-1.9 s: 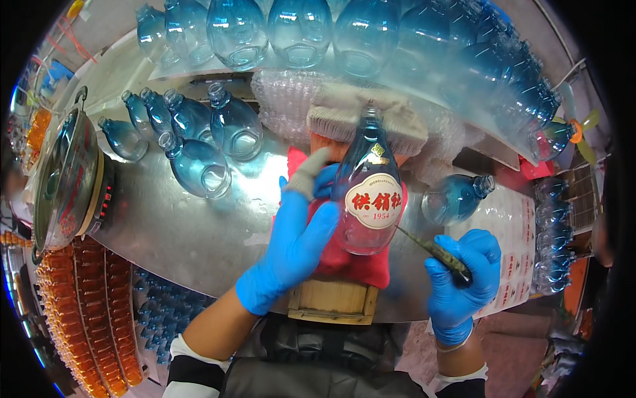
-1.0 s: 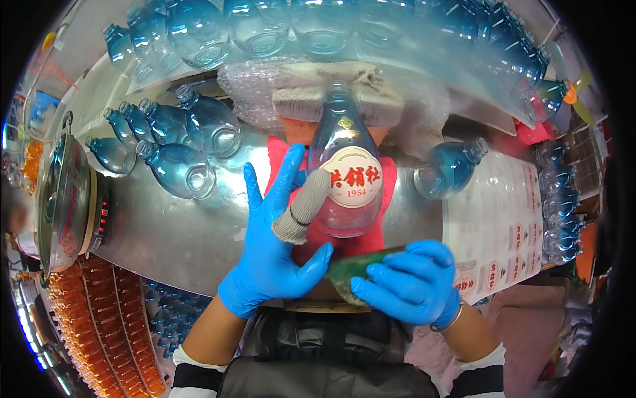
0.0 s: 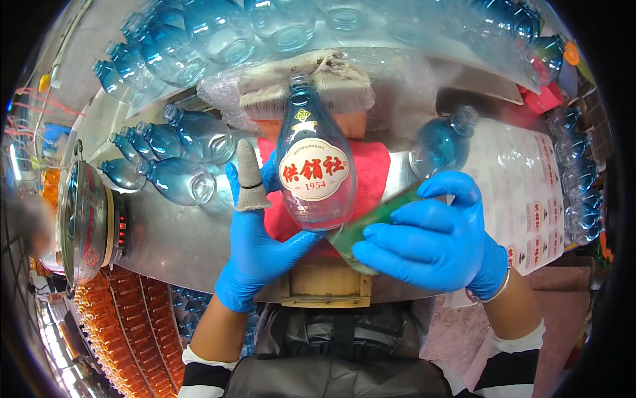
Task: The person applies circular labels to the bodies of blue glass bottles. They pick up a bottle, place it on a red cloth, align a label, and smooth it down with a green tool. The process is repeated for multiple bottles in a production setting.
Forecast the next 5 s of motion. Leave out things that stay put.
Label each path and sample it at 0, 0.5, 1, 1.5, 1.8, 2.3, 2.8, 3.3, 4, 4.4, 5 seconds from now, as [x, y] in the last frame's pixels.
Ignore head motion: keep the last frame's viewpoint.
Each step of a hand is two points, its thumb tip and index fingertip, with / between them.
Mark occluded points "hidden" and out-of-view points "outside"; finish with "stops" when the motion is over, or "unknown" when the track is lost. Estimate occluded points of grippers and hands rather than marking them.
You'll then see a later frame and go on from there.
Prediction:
blue glass bottle: [313, 161] [315, 161] [318, 160] [320, 158] [315, 159] [317, 161] [322, 165] [319, 174] [523, 370] [479, 342] [492, 319]
green scraper tool: [366, 231] [376, 255] [386, 252] [391, 241] [389, 204] [374, 231] [377, 160] [342, 67] [460, 326] [463, 358] [481, 324]
left hand: [317, 223]/[250, 143] [324, 230]/[287, 159] [299, 216]/[269, 141] [328, 225]/[257, 131] [329, 223]/[281, 146] [327, 226]/[279, 138] [333, 231]/[299, 150] [328, 231]/[284, 134] [413, 240]/[460, 180] [432, 247]/[503, 211] [429, 239]/[461, 195]
right hand: [393, 246]/[374, 243] [342, 198]/[364, 206] [348, 213]/[361, 201] [358, 188]/[361, 189] [398, 182]/[397, 169] [386, 241]/[378, 243] [361, 159]/[382, 124] [340, 18]/[337, 45] [514, 396]/[524, 365] [481, 343]/[479, 345] [494, 322]/[493, 325]

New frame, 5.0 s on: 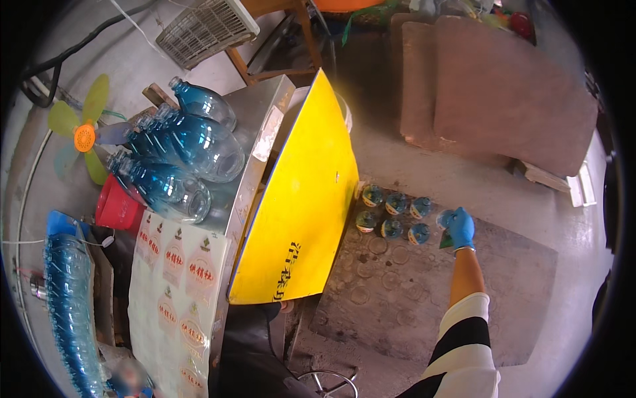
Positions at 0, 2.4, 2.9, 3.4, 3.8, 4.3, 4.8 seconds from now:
green scraper tool: [446, 240] hidden hidden hidden outside [260, 305] [259, 290]
round white label with red characters: hidden hidden hidden hidden [136, 344] [136, 344] [139, 327]

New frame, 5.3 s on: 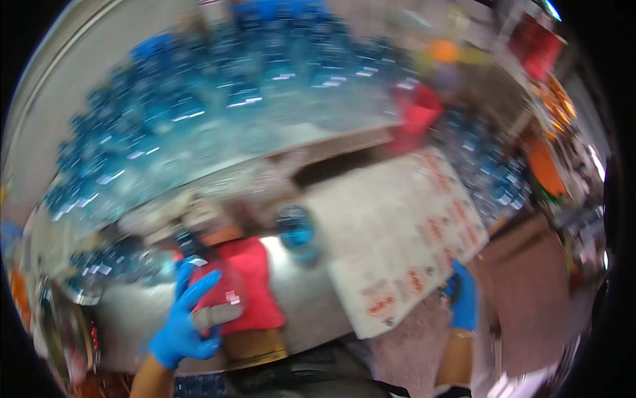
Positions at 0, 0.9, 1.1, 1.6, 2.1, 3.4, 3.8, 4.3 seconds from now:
green scraper tool: [452, 289] hidden hidden [245, 300] [250, 333] [263, 324] [266, 323] [268, 321]
blue glass bottle: [214, 284] [199, 276] [198, 277] [195, 277] [199, 275] [200, 277] [201, 276] [203, 271]
round white label with red characters: [449, 261] [414, 280] [161, 350] [149, 307] [173, 294] [185, 295] stops
left hand: [224, 326]/[224, 300] [212, 286]/[193, 246] [207, 282]/[192, 246] [218, 303]/[186, 249] [193, 271]/[198, 245] [207, 304]/[187, 255] [207, 305]/[186, 254] unknown
right hand: [457, 264]/[450, 265] [450, 267]/[454, 262] [307, 310]/[299, 301] [199, 282]/[198, 267] [223, 301]/[244, 294] [230, 293]/[241, 281] [231, 289]/[239, 278] [233, 287]/[240, 278]

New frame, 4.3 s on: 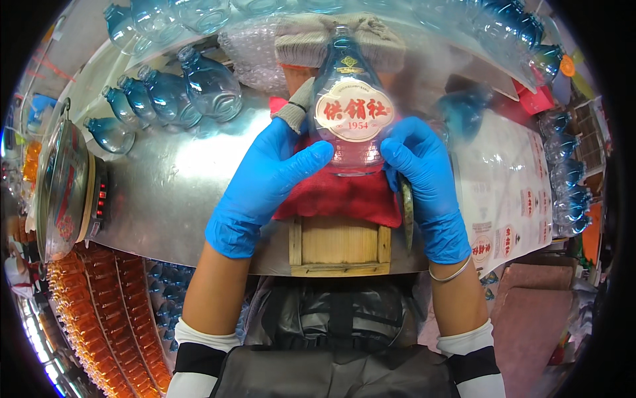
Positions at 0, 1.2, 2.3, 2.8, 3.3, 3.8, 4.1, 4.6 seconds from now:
green scraper tool: [406, 211] [399, 189] [380, 195] [402, 200] [435, 179] [386, 225] stops
blue glass bottle: [351, 107] [344, 110] [354, 113] [353, 120] [349, 120] stops
round white label with red characters: [355, 110] [349, 117] [364, 120] [358, 131] [352, 132] [348, 137] stops
right hand: [378, 147]/[390, 141] [404, 169]/[411, 167] [367, 235]/[350, 225] [417, 218]/[409, 214] [420, 153]/[426, 156] [343, 181]/[389, 165] stops

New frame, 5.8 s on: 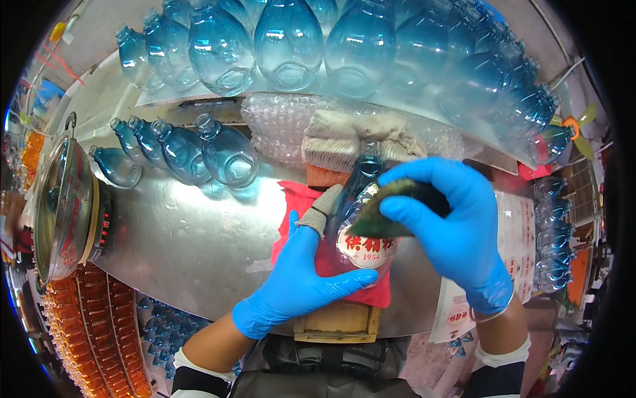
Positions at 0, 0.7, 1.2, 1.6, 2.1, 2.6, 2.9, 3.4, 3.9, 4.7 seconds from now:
green scraper tool: [390, 211] [378, 301] [397, 288] [387, 299] [415, 253] [404, 281] [380, 302] [399, 284] [411, 274] [419, 279]
round white label with red characters: [366, 243] [370, 229] [364, 220] [359, 221] [360, 221] [375, 229] [367, 228] [360, 243] [362, 245] [363, 247]
left hand: [370, 276]/[335, 192] [365, 277]/[327, 186] [343, 250]/[323, 182] [340, 263]/[323, 190] [351, 280]/[319, 187] [366, 277]/[327, 195] [356, 276]/[325, 194] [355, 239]/[341, 194] [338, 232]/[337, 192] [342, 236]/[345, 195]
right hand: [396, 198]/[396, 178] [389, 317]/[377, 316] [381, 246]/[389, 252] [371, 260]/[385, 258] [416, 245]/[419, 237] [398, 306]/[393, 306] [387, 317]/[385, 309] [367, 244]/[397, 230] [377, 236]/[400, 229] [382, 246]/[402, 231]

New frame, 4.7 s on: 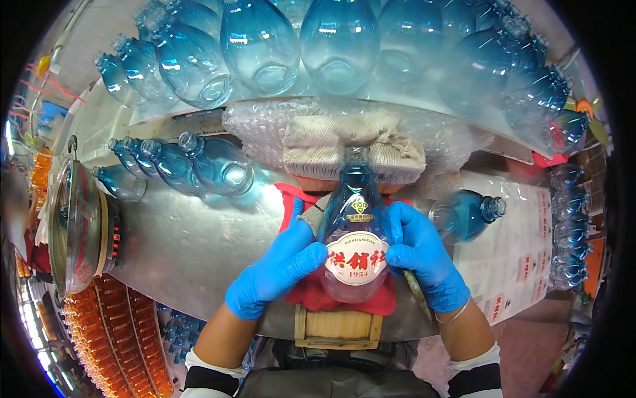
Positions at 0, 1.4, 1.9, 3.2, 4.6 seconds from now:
green scraper tool: [416, 292] [410, 292] [414, 291] [418, 262] [426, 276]
round white label with red characters: [356, 259] [354, 259] [357, 259] [364, 244] [358, 248]
left hand: [328, 252]/[338, 201] [328, 260]/[331, 198] [334, 249]/[334, 194] [341, 259]/[333, 192] [362, 297]/[293, 203]
right hand: [375, 257]/[399, 238] [379, 249]/[394, 240] [375, 244]/[393, 238] [432, 246]/[438, 240] [446, 266]/[440, 242]

